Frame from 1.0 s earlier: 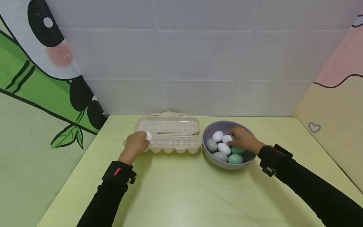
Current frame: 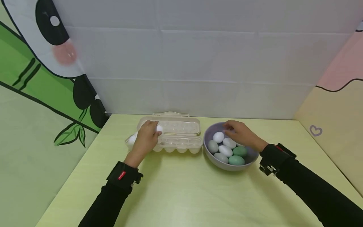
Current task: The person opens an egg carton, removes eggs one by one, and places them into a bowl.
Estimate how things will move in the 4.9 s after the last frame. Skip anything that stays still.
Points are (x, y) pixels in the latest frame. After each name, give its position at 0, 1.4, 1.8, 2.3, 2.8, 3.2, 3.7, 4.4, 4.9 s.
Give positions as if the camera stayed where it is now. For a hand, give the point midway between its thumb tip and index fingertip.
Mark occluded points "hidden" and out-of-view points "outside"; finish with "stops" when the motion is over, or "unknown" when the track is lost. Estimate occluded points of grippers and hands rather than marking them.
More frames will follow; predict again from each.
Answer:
white egg: (159, 129) (196, 135) (201, 132) (223, 127) (229, 131) (229, 132) (229, 134) stops
white egg: (150, 136) (150, 136) (150, 136) (150, 136) (150, 136) (152, 135) (152, 135) (156, 125) (182, 130)
left hand: (155, 127) (188, 131) (176, 128) (148, 131) (147, 135) (147, 135) (146, 135) (153, 126) (177, 129)
right hand: (218, 129) (190, 136) (195, 133) (215, 128) (224, 131) (223, 132) (225, 132) (225, 123) (205, 131)

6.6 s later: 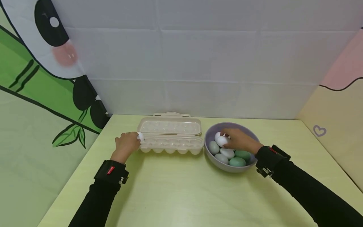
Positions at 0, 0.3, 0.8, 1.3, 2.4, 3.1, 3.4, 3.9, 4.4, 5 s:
white egg: hidden hidden hidden (164, 130) (193, 135) (230, 127) (237, 132) (238, 131) (237, 135) (236, 143)
white egg: (140, 137) (140, 137) (140, 137) (140, 137) (140, 137) (140, 137) (140, 137) (143, 134) (141, 135) (142, 128)
left hand: (134, 140) (135, 140) (138, 131) (163, 127) (185, 130) (150, 128) (131, 129) (139, 132) (136, 133) (139, 126)
right hand: (216, 141) (217, 137) (217, 132) (202, 133) (186, 135) (223, 127) (230, 133) stops

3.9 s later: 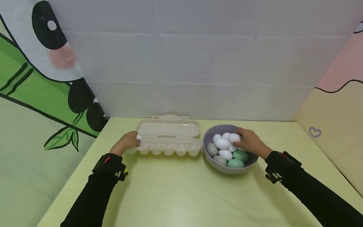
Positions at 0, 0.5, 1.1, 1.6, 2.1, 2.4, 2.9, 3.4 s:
white egg: (234, 138) (233, 142) (231, 152) stops
white egg: (138, 139) (137, 139) (137, 133) (173, 140) (185, 150) (189, 148) (221, 151) (232, 162)
left hand: (134, 136) (131, 137) (134, 130) (168, 139) (180, 148) (179, 147) (173, 150) (171, 152)
right hand: (228, 139) (227, 140) (227, 139) (189, 146) (179, 150) (184, 148) (214, 151) (227, 162)

